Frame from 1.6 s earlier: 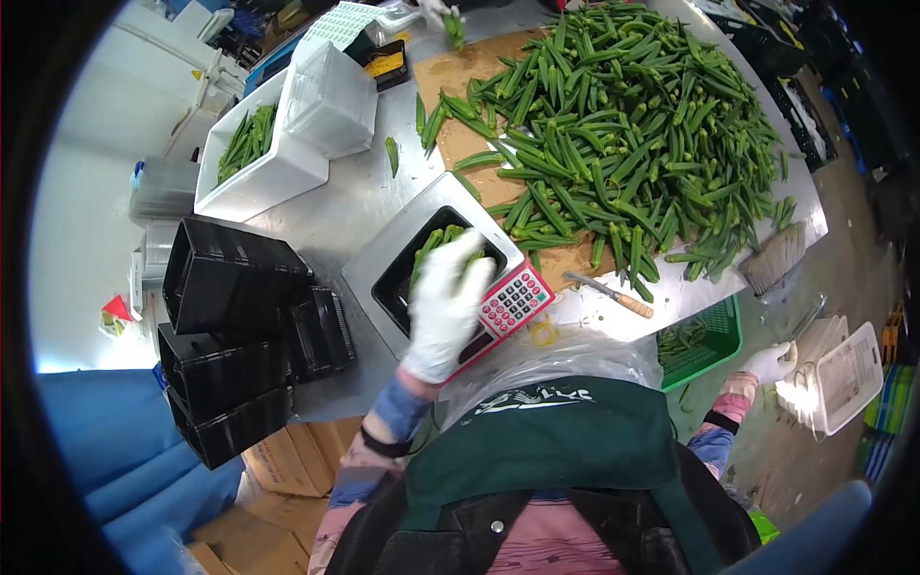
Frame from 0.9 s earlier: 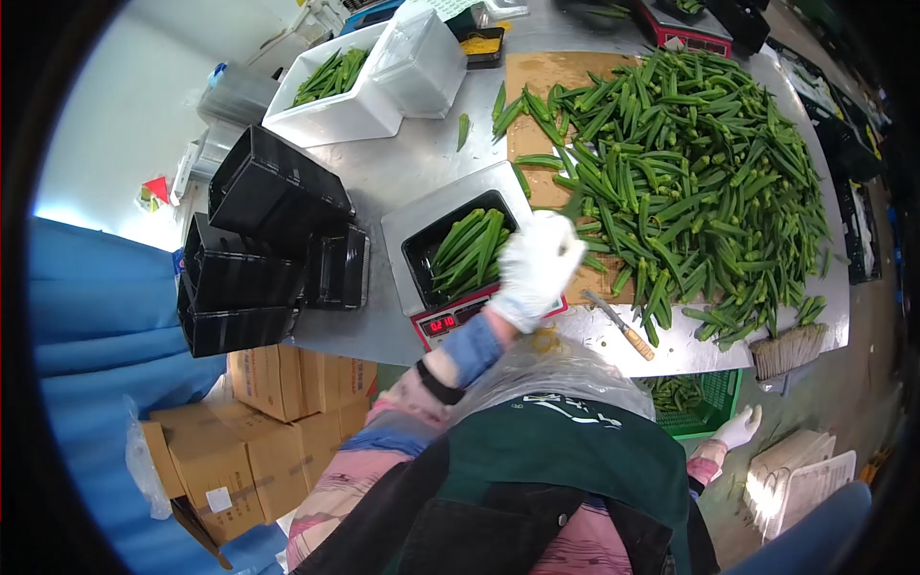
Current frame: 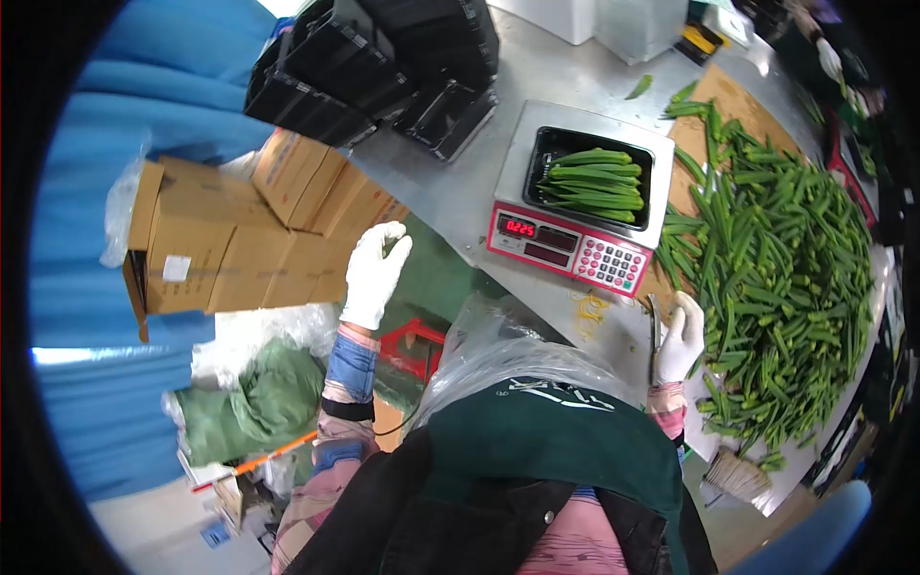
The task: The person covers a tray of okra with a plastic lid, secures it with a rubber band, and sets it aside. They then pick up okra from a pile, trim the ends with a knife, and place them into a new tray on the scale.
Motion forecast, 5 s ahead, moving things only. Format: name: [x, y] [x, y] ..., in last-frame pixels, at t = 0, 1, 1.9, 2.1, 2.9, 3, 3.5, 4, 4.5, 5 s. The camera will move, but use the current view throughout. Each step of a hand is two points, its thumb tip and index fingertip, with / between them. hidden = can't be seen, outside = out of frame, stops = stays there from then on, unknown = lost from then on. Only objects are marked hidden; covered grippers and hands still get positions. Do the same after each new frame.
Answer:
clear plastic lid: hidden outside outside outside [235, 302] [227, 341] hidden hidden hidden hidden
left hand: [407, 243]/[398, 232] outside outside outside [267, 288]/[268, 303] [260, 322]/[263, 337] [306, 356]/[283, 374] [473, 71]/[471, 57] outside [655, 5]/[649, 9]
right hand: [679, 310]/[678, 298] [676, 200]/[672, 189] [671, 259]/[672, 250] [676, 247]/[676, 236] [559, 197]/[552, 187] [547, 204]/[538, 196] [545, 216]/[534, 206] [621, 234]/[615, 221] [683, 245]/[683, 234] [684, 240]/[684, 229]

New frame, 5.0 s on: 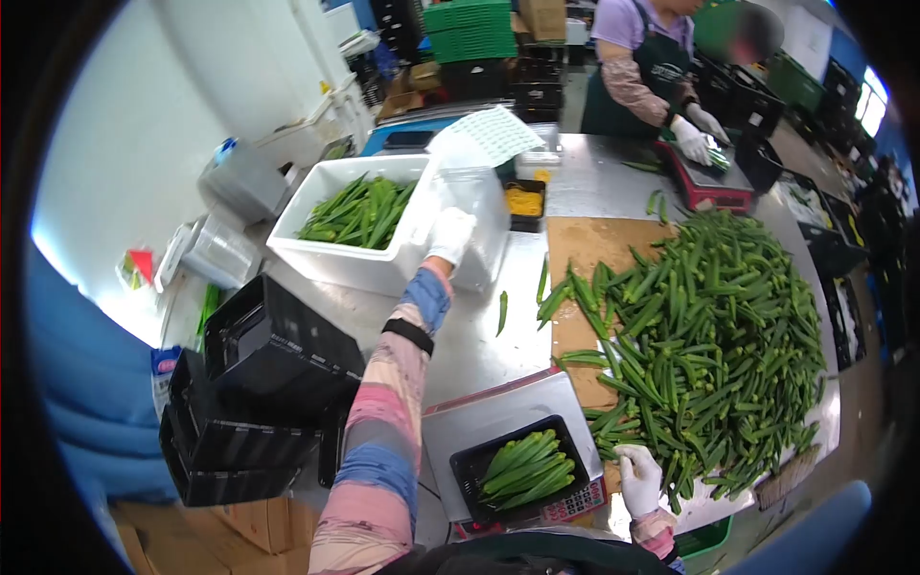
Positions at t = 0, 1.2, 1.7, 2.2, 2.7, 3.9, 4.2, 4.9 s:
clear plastic lid: [467, 213] [476, 196] [502, 264] [545, 348] [518, 343] [482, 325] [593, 320] [593, 384]
nested clear plastic lids: [467, 217] [475, 199] [499, 265] [542, 343] [518, 333] [480, 316] [445, 307] [420, 350]
left hand: [473, 219]/[469, 226] [484, 242]/[478, 233] [445, 271]/[471, 265] [500, 383]/[523, 346] [484, 383]/[491, 354] [473, 355]/[477, 342] [404, 332]/[416, 316] [403, 360]/[435, 361]
right hand: [622, 460]/[617, 453] [627, 459]/[624, 452] [630, 414]/[629, 401] [574, 390]/[586, 369] [571, 382]/[579, 373] [502, 378]/[498, 354] [597, 336]/[584, 328] [590, 411]/[593, 387]

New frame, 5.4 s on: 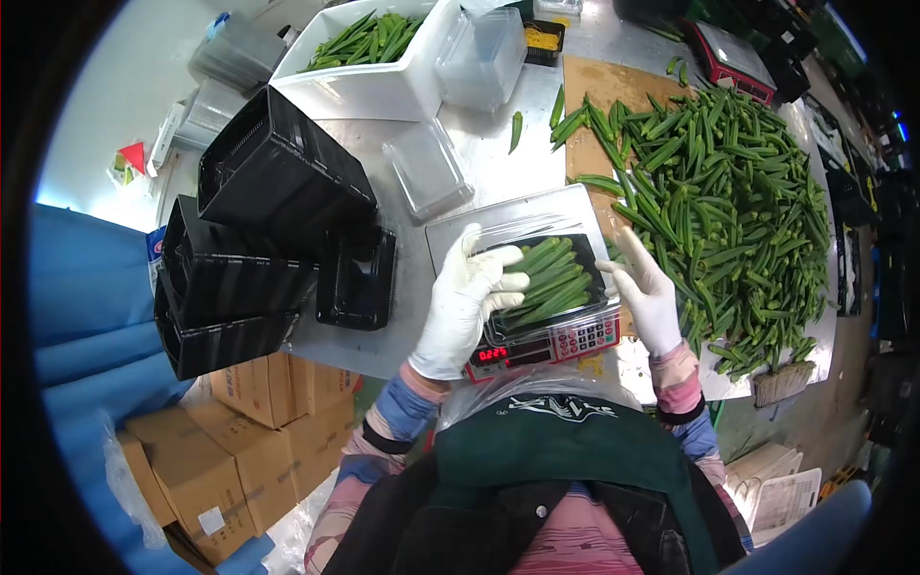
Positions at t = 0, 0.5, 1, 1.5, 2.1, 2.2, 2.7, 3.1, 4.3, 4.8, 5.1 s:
black tray filled with okra: [540, 282] [534, 281] [528, 282] [530, 284] [533, 289] [536, 289] [538, 288] [561, 344] [574, 349] [586, 362] [606, 395]
clear plastic lid: [540, 273] [534, 277] [528, 278] [530, 281] [534, 284] [536, 286] [538, 286] [561, 344] [574, 350] [588, 363] [607, 396]
left hand: [494, 266]/[485, 233] [483, 272]/[459, 238] [470, 277]/[457, 246] [461, 300]/[445, 275] [475, 338]/[476, 321] [476, 345]/[478, 326] [464, 253]/[473, 253] [478, 329]/[490, 309] [541, 389]/[558, 358] [539, 401]/[558, 371] [564, 424]/[586, 357]
right hand: [615, 270]/[627, 227] [594, 267]/[594, 238] [588, 276]/[588, 248] [606, 293]/[612, 269] [608, 300]/[604, 292] [611, 304]/[606, 296] [591, 228]/[578, 236] [618, 277]/[598, 282] [611, 358]/[606, 340] [613, 360]/[615, 339] [713, 334]/[684, 331]

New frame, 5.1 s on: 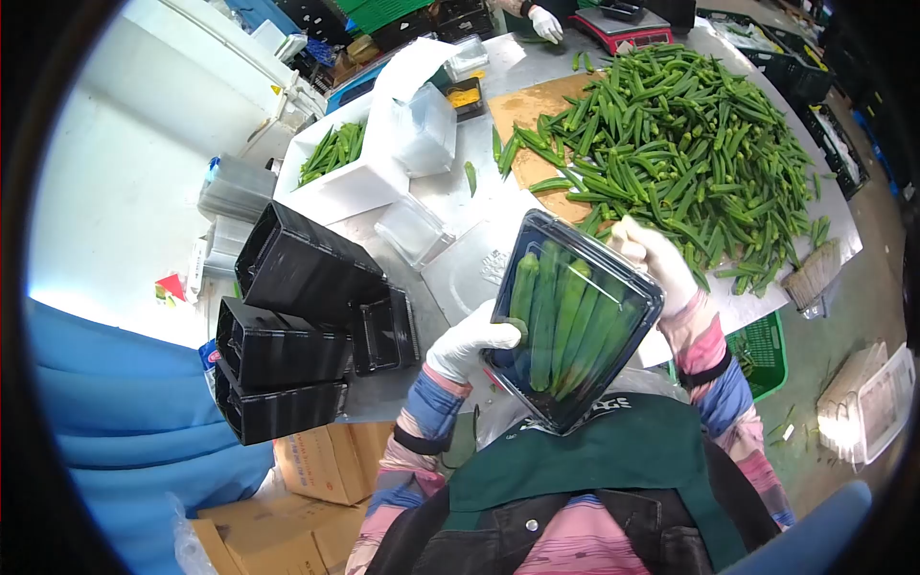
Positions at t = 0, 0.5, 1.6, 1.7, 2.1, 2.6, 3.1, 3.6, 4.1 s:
black tray filled with okra: [569, 319] [583, 335] [519, 206] [519, 203] [534, 141] [536, 91] stops
clear plastic lid: [571, 319] [585, 335] [519, 206] [519, 203] [534, 139] [536, 88] stops
yellow rubber band: [607, 253] [616, 279] [527, 225] [526, 219] [536, 142] [535, 88] stops
empty black plastic tray: [382, 333] [382, 333] [382, 333] [382, 333] [382, 333] [382, 325] [383, 330] [383, 330] [479, 259]
left hand: [517, 337]/[538, 295] [544, 343]/[552, 303] [491, 218]/[471, 215] [486, 210]/[469, 205] [395, 252]/[380, 252] [384, 305]/[374, 304] [395, 323]/[396, 322] [385, 326]/[388, 328] [494, 294]/[491, 282]
right hand: [629, 221]/[600, 230] [670, 292]/[666, 296] [539, 220]/[539, 197] [536, 211]/[536, 191] [542, 132]/[539, 136] [552, 158]/[549, 168] [595, 217]/[588, 219] [603, 219]/[597, 219] [623, 255]/[615, 257]

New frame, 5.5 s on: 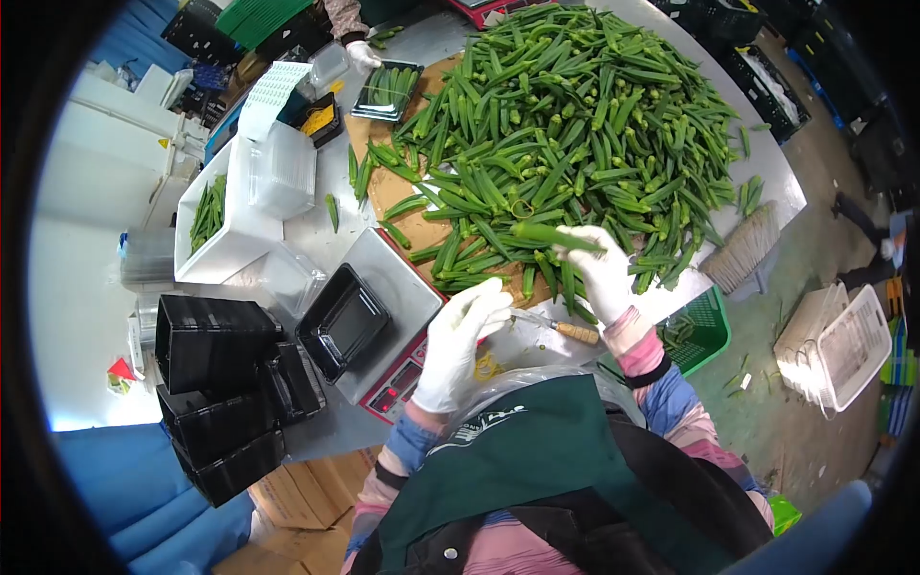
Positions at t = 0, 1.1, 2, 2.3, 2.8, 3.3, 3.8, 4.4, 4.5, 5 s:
green okra pod: [556, 237] [502, 313] hidden hidden hidden hidden [535, 295] [517, 304] [521, 303] [495, 304]
green okra pod: hidden hidden hidden hidden hidden [571, 138] [551, 226] [564, 292] [549, 303] [509, 289]
left hand: [489, 301]/[496, 286] [492, 307]/[504, 279] [497, 339]/[503, 313] [498, 334]/[504, 316] [486, 312]/[493, 304] [507, 307]/[512, 298] [515, 277]/[535, 274] [509, 293]/[528, 279] [517, 298]/[532, 282] [506, 297]/[502, 268]
right hand: [572, 255]/[567, 233] [682, 291]/[685, 276] [566, 222]/[576, 198] [619, 122]/[642, 100] [638, 87]/[654, 63] [589, 147]/[585, 123] [538, 257]/[528, 254] [546, 290]/[534, 256] [546, 293]/[527, 265] [531, 319]/[527, 290]

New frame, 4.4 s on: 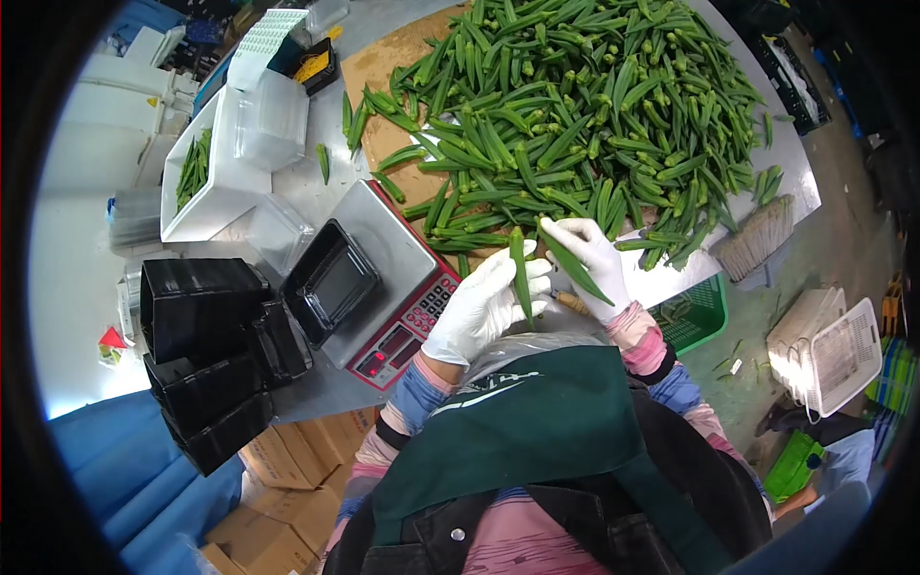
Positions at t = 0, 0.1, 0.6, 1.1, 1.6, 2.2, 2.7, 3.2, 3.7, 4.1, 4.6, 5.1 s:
green okra pod: [520, 276] [524, 275] [495, 273] [499, 267] [492, 274] [513, 283] [501, 278] [514, 283] [514, 266] [512, 280] stops
green okra pod: [572, 266] [554, 277] [511, 257] hidden hidden hidden hidden hidden hidden hidden hidden hidden
green okra pod: hidden hidden hidden hidden hidden hidden [635, 80] [654, 178] [531, 272] [527, 287] stops
left hand: [512, 263]/[534, 248] [521, 270]/[538, 252] [509, 267]/[505, 233] [525, 269]/[533, 255] [520, 272]/[528, 263] [537, 278]/[546, 269] [528, 275]/[537, 268] [534, 268]/[543, 256] [528, 250]/[537, 236] [526, 262]/[535, 251] stops
right hand: [552, 261]/[543, 223] [551, 264]/[534, 233] [533, 292]/[531, 259] [709, 245]/[709, 235] [621, 117]/[616, 119] [722, 258]/[740, 244] [642, 95]/[646, 75] [666, 176]/[637, 166] [584, 219]/[581, 209] [681, 109]/[685, 104] [661, 107]/[664, 79] [747, 119]/[724, 120]

